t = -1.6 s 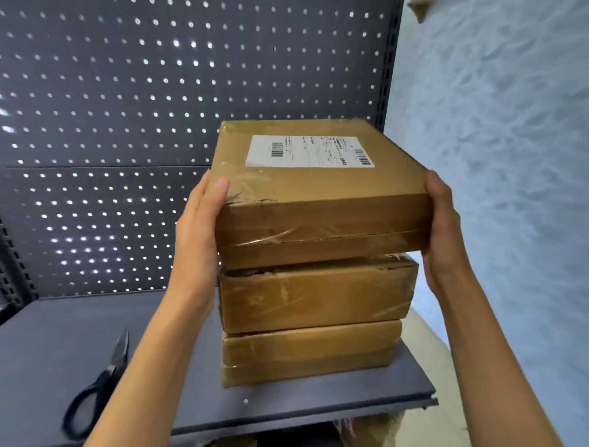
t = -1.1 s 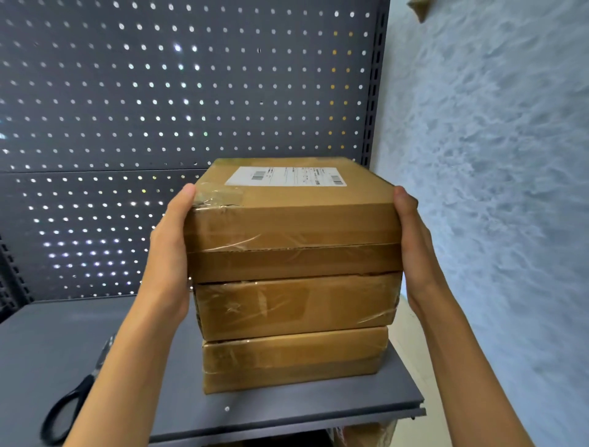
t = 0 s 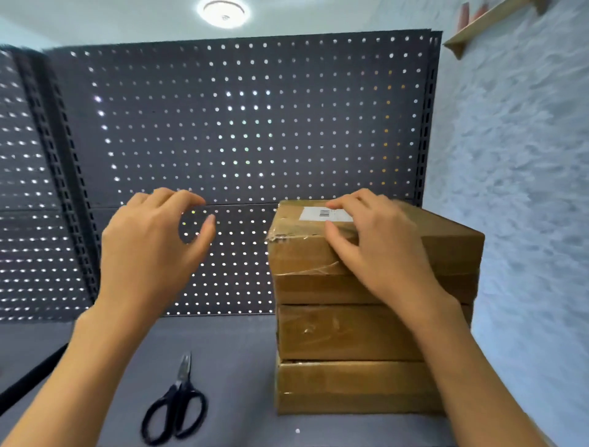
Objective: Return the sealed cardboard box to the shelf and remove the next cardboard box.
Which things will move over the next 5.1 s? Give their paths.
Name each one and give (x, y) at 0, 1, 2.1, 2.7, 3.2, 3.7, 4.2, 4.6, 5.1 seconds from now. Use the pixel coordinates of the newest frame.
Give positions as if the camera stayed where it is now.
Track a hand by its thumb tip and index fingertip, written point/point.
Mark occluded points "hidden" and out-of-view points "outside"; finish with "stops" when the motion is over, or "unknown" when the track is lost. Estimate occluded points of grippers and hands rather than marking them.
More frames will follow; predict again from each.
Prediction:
cardboard box with one-barcode label: hidden outside outside outside outside outside outside outside (62, 340)
left hand: (210, 215)/(199, 208) outside outside outside outside outside outside outside outside/(1, 336)
right hand: (327, 218)/(326, 203) outside outside outside outside outside outside outside (105, 342)/(98, 337)

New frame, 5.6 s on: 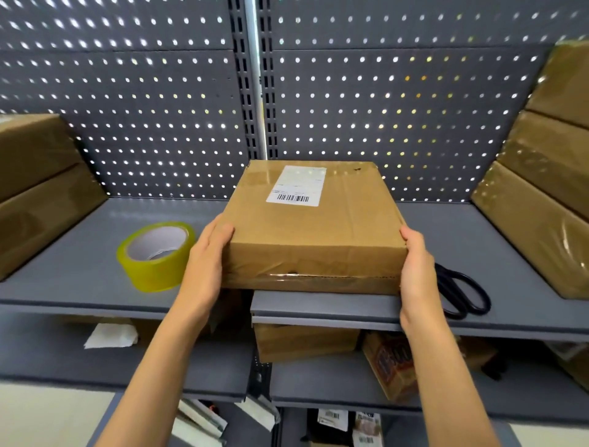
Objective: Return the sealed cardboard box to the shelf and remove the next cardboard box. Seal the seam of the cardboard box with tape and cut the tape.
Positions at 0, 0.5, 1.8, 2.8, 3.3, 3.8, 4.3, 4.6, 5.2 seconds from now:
yellow tape roll: (158, 256) (158, 256) (158, 256) (158, 256) (158, 256) (165, 179) (290, 254) (284, 252) (302, 277)
left hand: (229, 221)/(240, 211) (333, 209)/(338, 190) (413, 225)/(413, 237) (196, 204)/(196, 204) (179, 260)/(171, 245) (171, 175)/(165, 188) (300, 265)/(305, 258) (303, 266)/(304, 255) (318, 296)/(313, 286)
right hand: (402, 224)/(381, 217) (407, 224)/(389, 234) (407, 228)/(409, 277) (343, 215)/(346, 206) (241, 229)/(243, 225) (275, 204)/(268, 191) (319, 200)/(302, 180) (312, 223)/(315, 191) (345, 240)/(339, 226)

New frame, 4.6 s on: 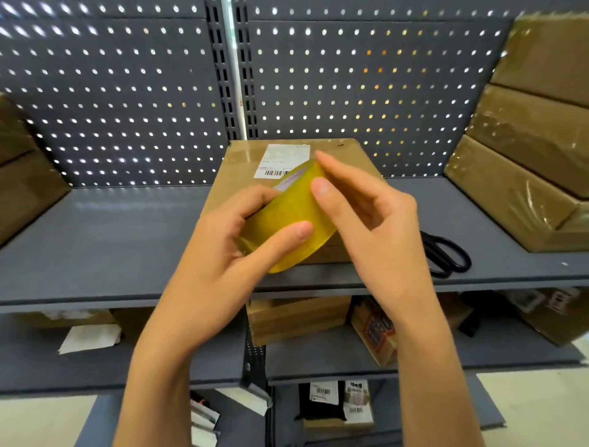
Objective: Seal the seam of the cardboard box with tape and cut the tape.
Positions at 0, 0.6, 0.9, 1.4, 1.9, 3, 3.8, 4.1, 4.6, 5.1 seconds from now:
yellow tape roll: (287, 218) (309, 241) (321, 254) (332, 259) (363, 270) (383, 288) (358, 157) (358, 146) (347, 160) (347, 162)
left hand: (312, 225)/(310, 216) (328, 253)/(321, 247) (350, 254)/(332, 256) (363, 246)/(331, 252) (382, 288)/(355, 288) (421, 268)/(366, 276) (430, 133)/(389, 125) (423, 137)/(379, 129) (397, 160)/(365, 144) (395, 158)/(363, 143)
right hand: (315, 186)/(313, 156) (348, 200)/(339, 189) (344, 202)/(342, 200) (368, 198)/(365, 193) (382, 200)/(391, 199) (426, 214)/(428, 215) (449, 142)/(456, 145) (433, 160)/(437, 163) (399, 190)/(404, 194) (387, 191)/(391, 202)

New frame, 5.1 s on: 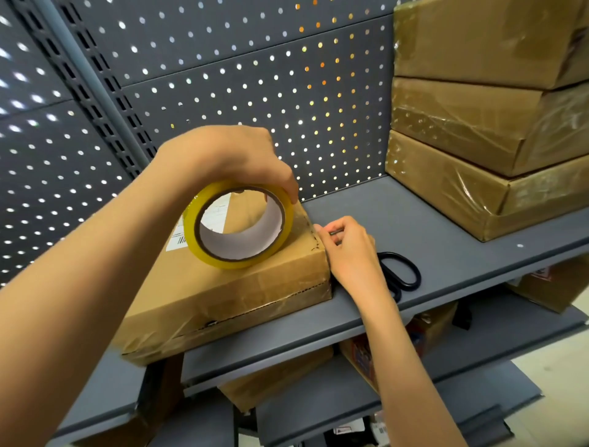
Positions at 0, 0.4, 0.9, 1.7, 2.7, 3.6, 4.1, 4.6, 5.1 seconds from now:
black-handled scissors: (398, 272) (398, 272) (398, 272) (372, 272) (378, 310) (299, 373) (275, 313) (291, 292) (375, 236)
left hand: (301, 192)/(260, 189) (297, 188)/(262, 192) (293, 185)/(262, 189) (293, 182)/(261, 192) (287, 183)/(258, 193) (281, 184)/(260, 197) (279, 181)/(259, 191) (279, 182)/(257, 192) (274, 177)/(249, 190)
right hand: (315, 220)/(324, 230) (334, 214)/(337, 219) (320, 219)/(308, 209) (365, 258)/(381, 243) (380, 286)/(408, 263) (321, 321)/(375, 311) (302, 272)/(331, 246) (320, 257)/(335, 236) (381, 230)/(418, 217)

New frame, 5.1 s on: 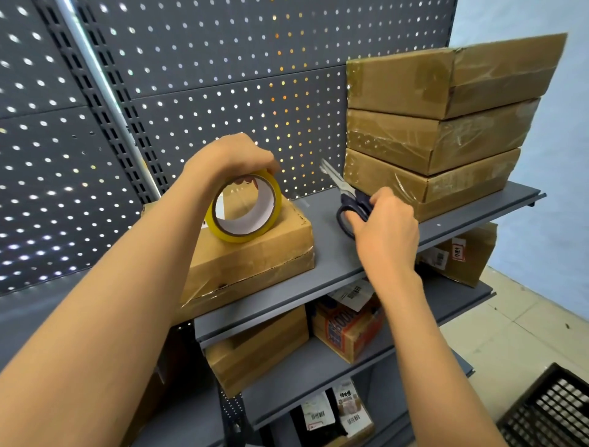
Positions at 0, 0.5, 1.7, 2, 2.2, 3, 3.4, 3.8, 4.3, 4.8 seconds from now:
yellow tape roll: (243, 205) (241, 206) (229, 216) (245, 236) (263, 240) (273, 186) (279, 185) (256, 191) (230, 207) (227, 216)
black-handled scissors: (351, 200) (341, 238) (376, 238) stops
left hand: (272, 170)/(256, 178) (271, 167)/(255, 175) (247, 198)/(242, 189) (255, 270)/(252, 253) (285, 256)/(263, 258) (327, 147)/(266, 160) (331, 152)/(303, 157) (311, 164)/(282, 167) (285, 176)/(246, 179) (276, 181)/(237, 185)
right hand: (350, 206)/(374, 198) (341, 243)/(358, 246) (264, 200)/(258, 197) (286, 181)/(274, 179) (305, 186)/(295, 182) (368, 170)/(364, 178) (352, 199)/(349, 208) (328, 212)/(327, 222) (309, 220)/(309, 232) (310, 220)/(311, 244)

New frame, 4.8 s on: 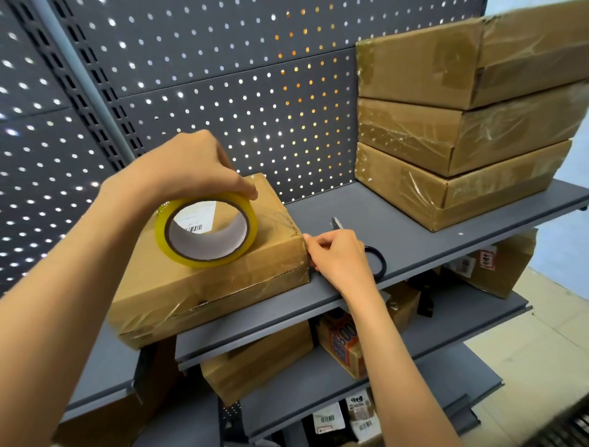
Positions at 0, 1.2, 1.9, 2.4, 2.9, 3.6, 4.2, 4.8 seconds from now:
yellow tape roll: (206, 228) (212, 227) (213, 223) (213, 223) (213, 225) (212, 225) (204, 226) (177, 239)
black-handled scissors: (368, 258) (335, 260) (305, 265) (257, 360) (214, 417) (217, 327) (203, 318) (149, 322)
left hand: (260, 188)/(220, 192) (254, 186)/(226, 184) (256, 187)/(231, 187) (256, 186)/(229, 190) (255, 188)/(224, 189) (254, 187)/(221, 188) (244, 185)/(214, 188) (192, 182)/(178, 201)
right hand: (305, 229)/(308, 255) (349, 251)/(359, 253) (315, 260)/(348, 250) (300, 303)/(342, 282) (290, 328)/(337, 309) (284, 275)/(315, 251) (276, 261)/(299, 241) (254, 255)/(281, 229)

